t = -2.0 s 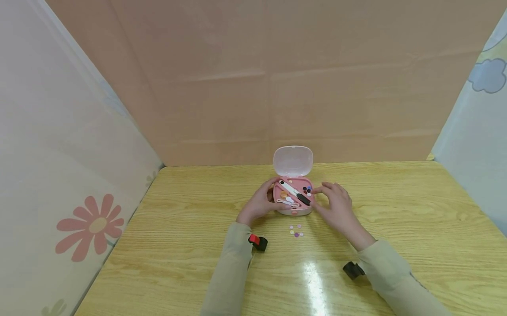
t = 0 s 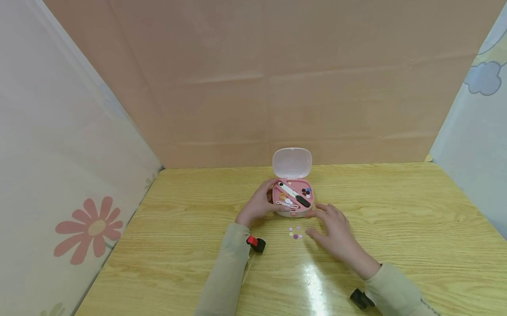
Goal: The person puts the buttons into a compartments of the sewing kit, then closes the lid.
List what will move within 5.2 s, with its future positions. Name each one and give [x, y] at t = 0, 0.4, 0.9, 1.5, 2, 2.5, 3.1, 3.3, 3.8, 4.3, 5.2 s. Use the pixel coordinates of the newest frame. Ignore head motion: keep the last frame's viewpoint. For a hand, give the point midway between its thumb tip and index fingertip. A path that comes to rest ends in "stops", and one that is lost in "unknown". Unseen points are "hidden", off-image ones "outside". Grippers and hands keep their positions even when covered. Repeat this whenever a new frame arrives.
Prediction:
right hand: [311, 226] [310, 229] [310, 230] [308, 233] [307, 235] [306, 236] [305, 236] [306, 235] [306, 238] stops

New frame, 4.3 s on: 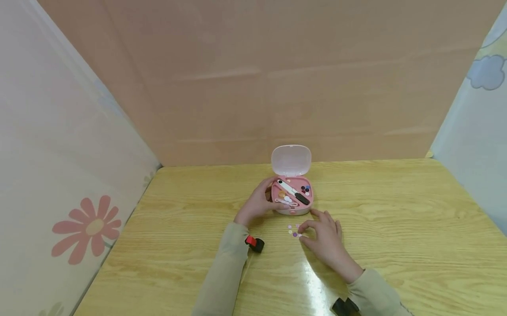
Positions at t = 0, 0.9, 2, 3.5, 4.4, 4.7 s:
small pale lilac button: [299, 234] [300, 234] [304, 233] [314, 209] [309, 193] [304, 190]
right hand: [305, 239] [306, 240] [310, 237] [321, 214] [316, 197] [312, 193]

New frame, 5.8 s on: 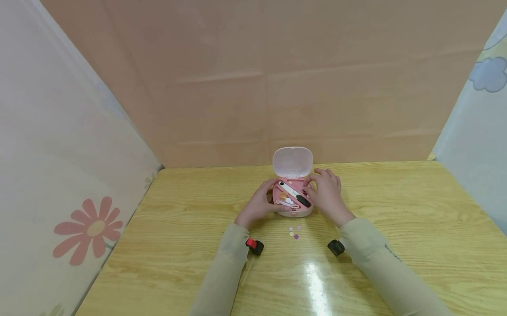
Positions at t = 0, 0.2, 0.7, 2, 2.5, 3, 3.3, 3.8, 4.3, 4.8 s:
right hand: [310, 188] [310, 188] [311, 187] [310, 193] [309, 196] [313, 201] [314, 205] [311, 212] [309, 220] unknown

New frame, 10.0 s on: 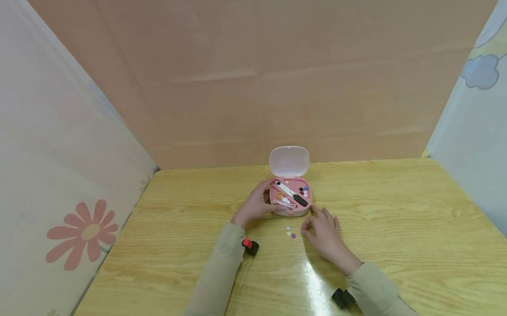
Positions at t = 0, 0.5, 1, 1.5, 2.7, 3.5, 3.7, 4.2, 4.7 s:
small pink button: [302, 230] [306, 227] [312, 220] [313, 210] [304, 191] [300, 189] hidden hidden hidden
right hand: [308, 234] [312, 232] [319, 224] [320, 214] [311, 195] [307, 191] stops

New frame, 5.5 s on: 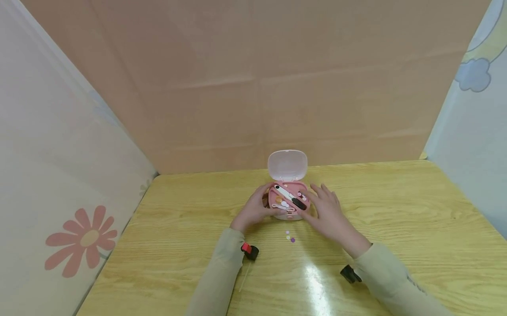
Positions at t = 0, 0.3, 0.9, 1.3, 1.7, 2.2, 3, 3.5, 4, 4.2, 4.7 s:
right hand: [306, 202] [307, 210] [305, 217] [306, 222] [305, 233] [302, 233] [300, 235] [299, 235] stops

